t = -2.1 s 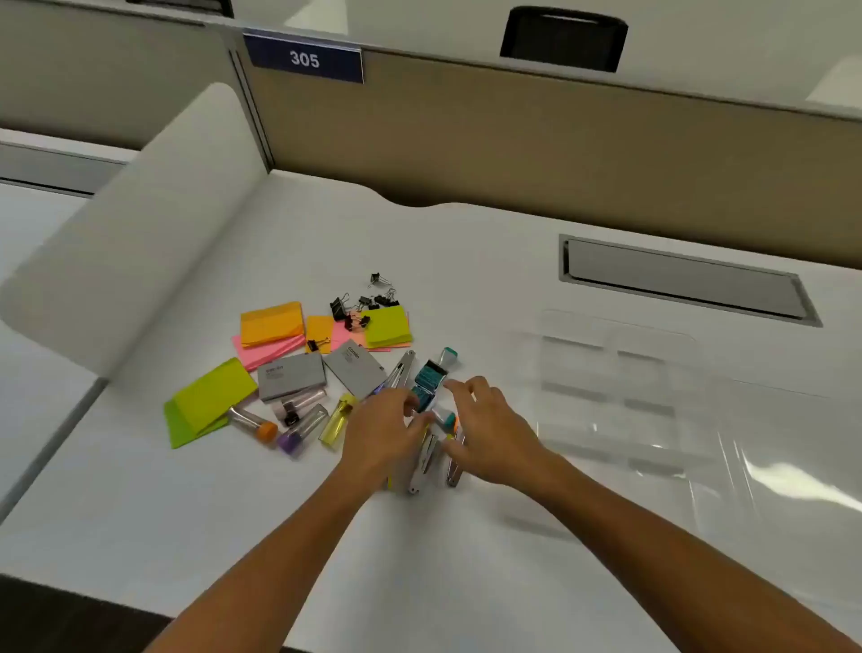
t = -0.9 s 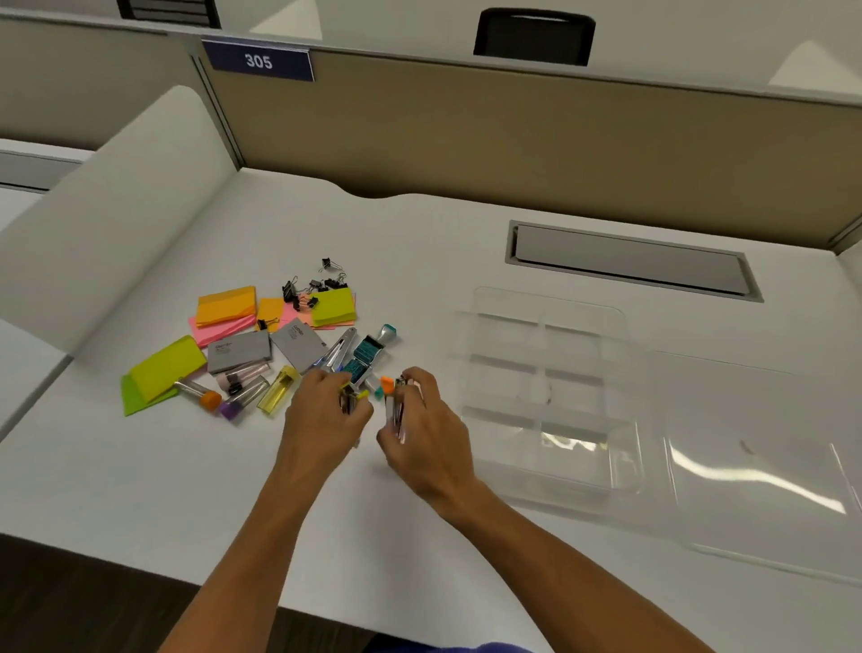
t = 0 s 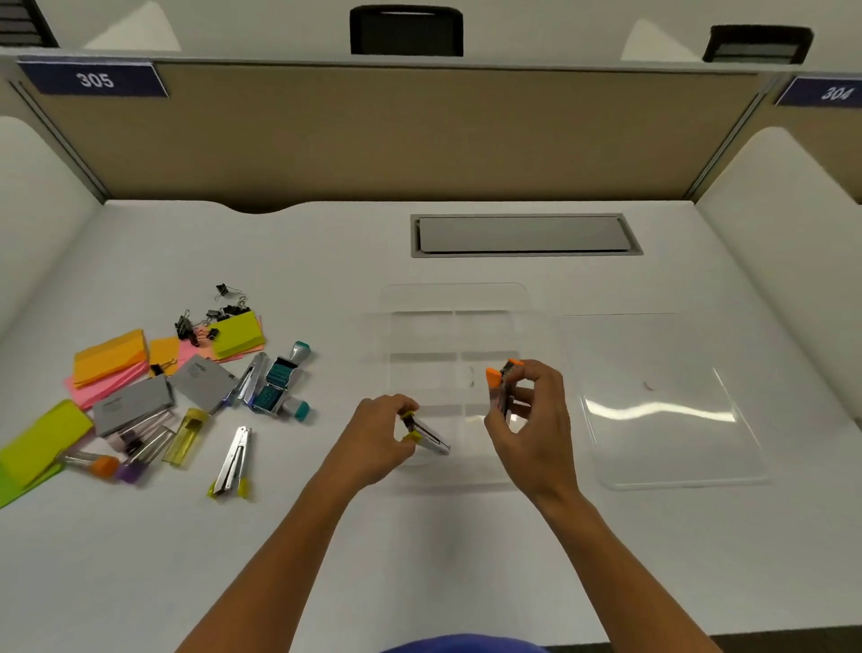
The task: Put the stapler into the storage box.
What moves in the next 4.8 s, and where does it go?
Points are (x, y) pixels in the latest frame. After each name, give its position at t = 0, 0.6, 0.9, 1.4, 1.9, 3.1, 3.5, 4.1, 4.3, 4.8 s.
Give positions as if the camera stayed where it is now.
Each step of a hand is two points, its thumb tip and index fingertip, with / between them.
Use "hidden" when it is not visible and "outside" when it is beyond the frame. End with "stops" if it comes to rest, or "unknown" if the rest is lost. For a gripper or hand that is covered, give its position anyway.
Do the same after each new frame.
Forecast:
yellow-tipped metal stapler: (426, 435) (410, 450) stops
orange-tipped metal stapler: (505, 386) (446, 397) (414, 418) (401, 430) (414, 426) stops
yellow-tipped metal stapler: (233, 464) (233, 464) (233, 464) (233, 464) (233, 464) (306, 487) (343, 489) (413, 478) (444, 456) (445, 402)
blue-tipped metal stapler: (249, 381) (249, 381) (249, 381) (249, 381) (249, 381) (249, 381) (259, 361) (245, 361) (244, 387) (333, 428)
left hand: (415, 435)/(418, 402) (391, 416)/(385, 395) (330, 455)/(327, 440) (273, 496)/(268, 483) (250, 476)/(204, 461) (281, 438)/(286, 433) (258, 368)/(252, 361) (246, 374)/(237, 360) (247, 385)/(241, 375) (319, 450)/(314, 449)
right hand: (486, 402)/(506, 376) (450, 416)/(444, 370) (427, 424)/(411, 399) (407, 419)/(405, 410) (300, 451)/(296, 429) (291, 494)/(297, 500) (321, 494)/(338, 512) (388, 480)/(399, 500) (448, 448)/(433, 474) (437, 412)/(436, 401)

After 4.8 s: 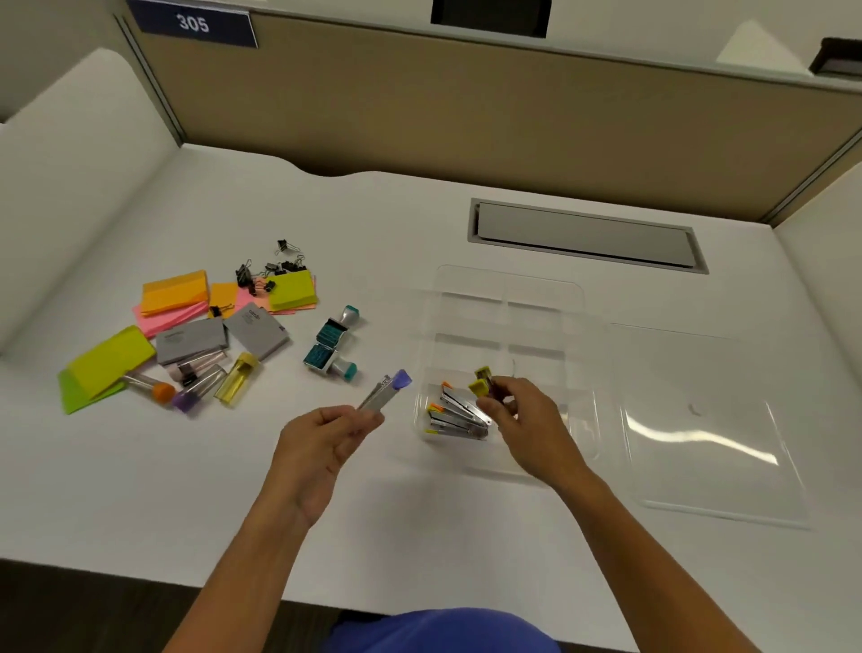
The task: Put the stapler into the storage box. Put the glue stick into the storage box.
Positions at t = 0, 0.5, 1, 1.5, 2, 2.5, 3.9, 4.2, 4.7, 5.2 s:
yellow-tipped metal stapler: (490, 389) (449, 397) (453, 393) (472, 399) stops
blue-tipped metal stapler: (382, 394) (332, 410) (365, 415) (436, 429) (467, 395) (441, 408) (457, 419) stops
purple-capped glue stick: (199, 388) (199, 388) (199, 388) (199, 388) (199, 388) (199, 388) (199, 388) (199, 388) (211, 393) (227, 430)
yellow glue stick: (237, 380) (237, 380) (237, 380) (237, 380) (237, 380) (237, 380) (237, 380) (237, 380) (250, 406) (297, 411)
left hand: (368, 412)/(360, 411) (344, 432)/(353, 414) (378, 437)/(386, 415) (456, 450)/(470, 455) (404, 442)/(412, 434) (364, 462)/(370, 451) (210, 419)/(194, 403) (212, 411)/(182, 382) (220, 418)/(200, 398) (232, 443)/(218, 426)
right hand: (482, 397)/(481, 387) (453, 405)/(456, 397) (455, 396)/(456, 382) (440, 418)/(421, 417) (453, 417)/(462, 379) (435, 421)/(438, 395) (254, 417)/(246, 374) (236, 416)/(216, 366) (234, 417)/(243, 392) (273, 451)/(275, 434)

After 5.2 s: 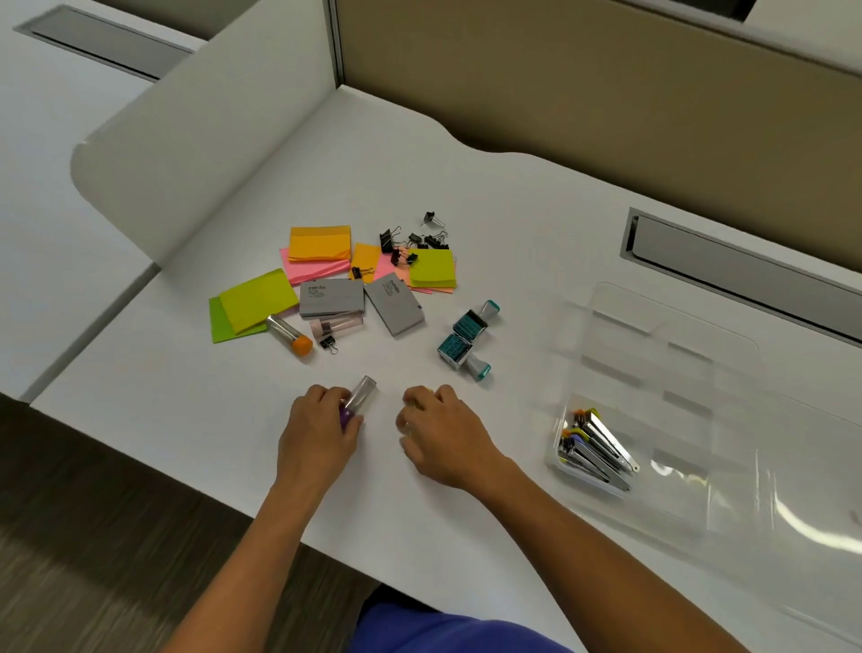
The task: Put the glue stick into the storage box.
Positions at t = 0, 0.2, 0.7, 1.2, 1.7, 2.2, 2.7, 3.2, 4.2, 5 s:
purple-capped glue stick: (356, 400) (372, 415) (442, 434) (617, 444) (694, 506) (684, 512) (671, 507) stops
yellow glue stick: (425, 400) (444, 408) (552, 447) (703, 501) (799, 548) (794, 525) (674, 477) (657, 482) (672, 490) (672, 490)
left hand: (360, 415)/(347, 393) (372, 429)/(364, 407) (451, 443)/(440, 428) (616, 459)/(619, 438) (692, 506)/(685, 492) (681, 483)/(684, 474) (589, 465)/(600, 450) (535, 528)/(539, 505) (363, 394)/(352, 364) (288, 377)/(303, 344)
right hand: (401, 436)/(400, 417) (429, 457)/(417, 437) (514, 492)/(483, 466) (708, 513)/(689, 477) (779, 557)/(801, 539) (784, 534)/(802, 511) (678, 494)/(681, 454) (674, 485)/(664, 453) (440, 384)/(435, 359) (358, 355)/(330, 318)

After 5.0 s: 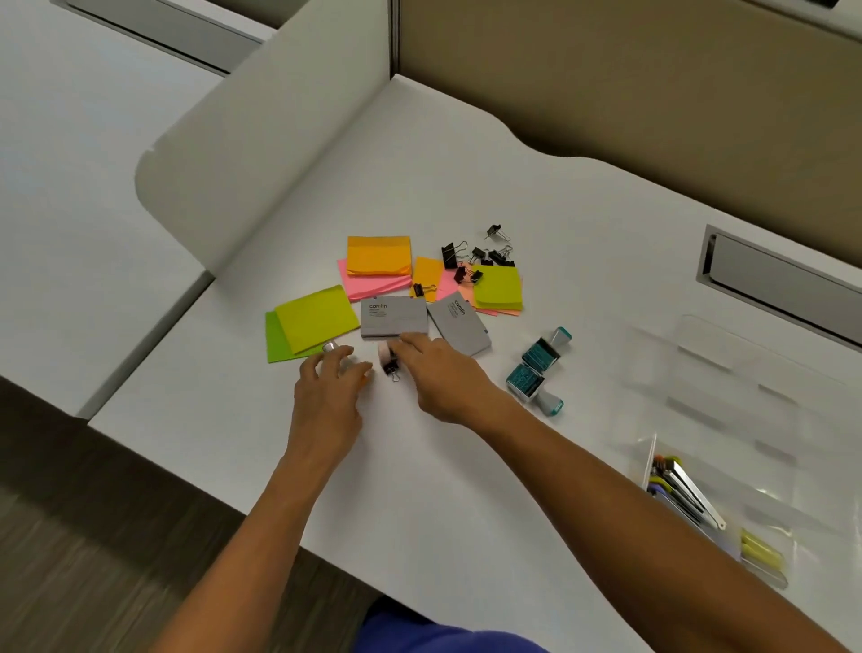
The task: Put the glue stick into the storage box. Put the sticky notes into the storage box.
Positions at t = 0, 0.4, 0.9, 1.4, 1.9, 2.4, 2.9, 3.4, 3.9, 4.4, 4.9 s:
orange-capped glue stick: (345, 361) (344, 378) (424, 428) (618, 489) (778, 536) (782, 534) (768, 522) stops
pink glue stick: (391, 354) (436, 399) (495, 486) (672, 546) outside outside (789, 550) (783, 544) (778, 539) stops
left hand: (348, 403)/(364, 368) (367, 419)/(367, 396) (422, 472)/(432, 422) (623, 514)/(629, 478) (783, 549)/(781, 531) (786, 542)/(788, 531) (708, 518)/(718, 504) (592, 510)/(597, 493) (505, 482)/(507, 464) (407, 429)/(407, 410) (401, 352)/(386, 311)
right hand: (422, 382)/(393, 341) (447, 405)/(439, 391) (511, 497)/(493, 484) (670, 556)/(665, 530) outside outside (798, 568)/(796, 537) (760, 535)/(751, 507) (645, 479)/(644, 450) (503, 424)/(504, 387) (453, 361)/(470, 317)

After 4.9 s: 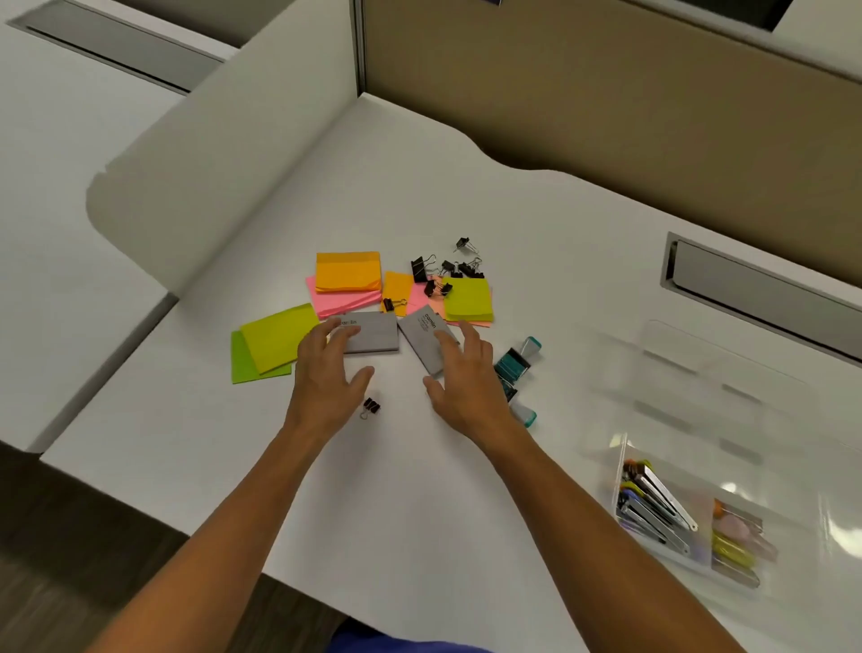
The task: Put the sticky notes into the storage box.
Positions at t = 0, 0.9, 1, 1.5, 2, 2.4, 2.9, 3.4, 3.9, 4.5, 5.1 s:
gray stamp pad box: (365, 333) (375, 346) (380, 345) (508, 365) (643, 407) (645, 425) (633, 426) (610, 420) (610, 420) hidden hidden
gray stamp pad box: (428, 338) (448, 361) (457, 363) (584, 409) (765, 506) (842, 563) (829, 555) (737, 481) (658, 429) stops
left hand: (371, 368)/(355, 327) (379, 373)/(353, 341) (387, 375)/(360, 337) (528, 406)/(512, 342) (679, 448)/(672, 385) (673, 423)/(679, 410) (652, 427)/(647, 421) (609, 444)/(617, 424) (500, 502)/(512, 486) (474, 497)/(480, 475) (542, 447)/(482, 372)
right hand: (425, 374)/(441, 329) (432, 382)/(473, 335) (447, 381)/(487, 347) (585, 447)/(593, 402) (761, 545)/(768, 490) (851, 602)/(838, 537) (836, 591)/(843, 539) (743, 526)/(773, 471) (678, 468)/(676, 410) (663, 451)/(636, 399) (544, 405)/(520, 338)

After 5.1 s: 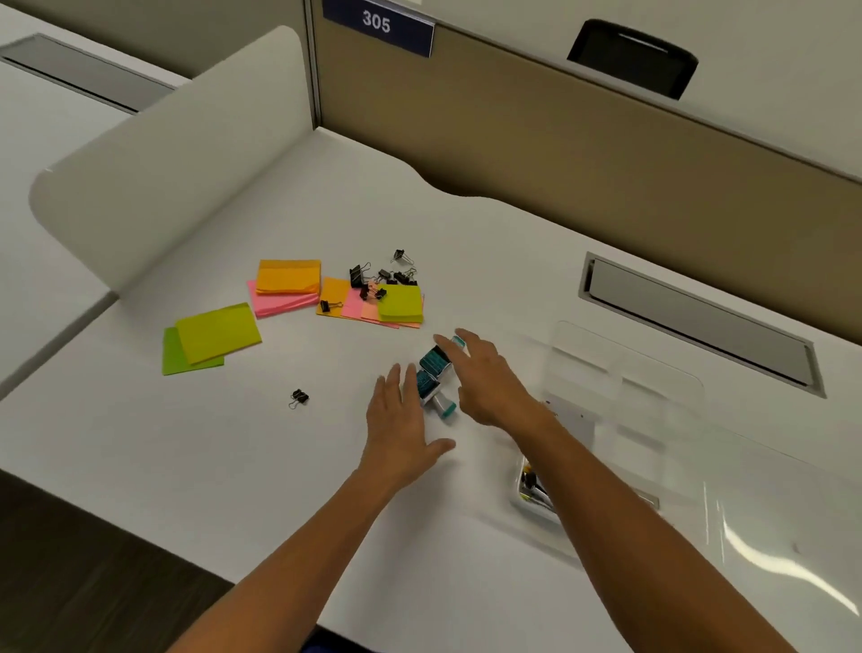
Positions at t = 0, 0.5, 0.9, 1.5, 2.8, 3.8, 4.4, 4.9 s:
teal rubber stamp: (435, 394) (438, 400) (437, 422) (514, 431) (681, 474) (664, 465) stops
teal rubber stamp: (439, 357) (443, 367) (448, 398) (526, 398) (704, 481) (601, 431) (630, 446) (630, 446)
left hand: (458, 433)/(405, 363) (453, 418)/(422, 372) (444, 439)/(431, 400) (528, 452)/(505, 387) (697, 490)/(635, 461) (615, 440)/(607, 433) (595, 436)/(590, 427) (536, 408)/(532, 397)
right hand: (463, 395)/(441, 333) (452, 398)/(434, 352) (445, 418)/(448, 386) (523, 411)/(524, 388) (762, 483)/(757, 470) (640, 462)/(639, 439) (616, 433)/(625, 408) (543, 400)/(548, 373)

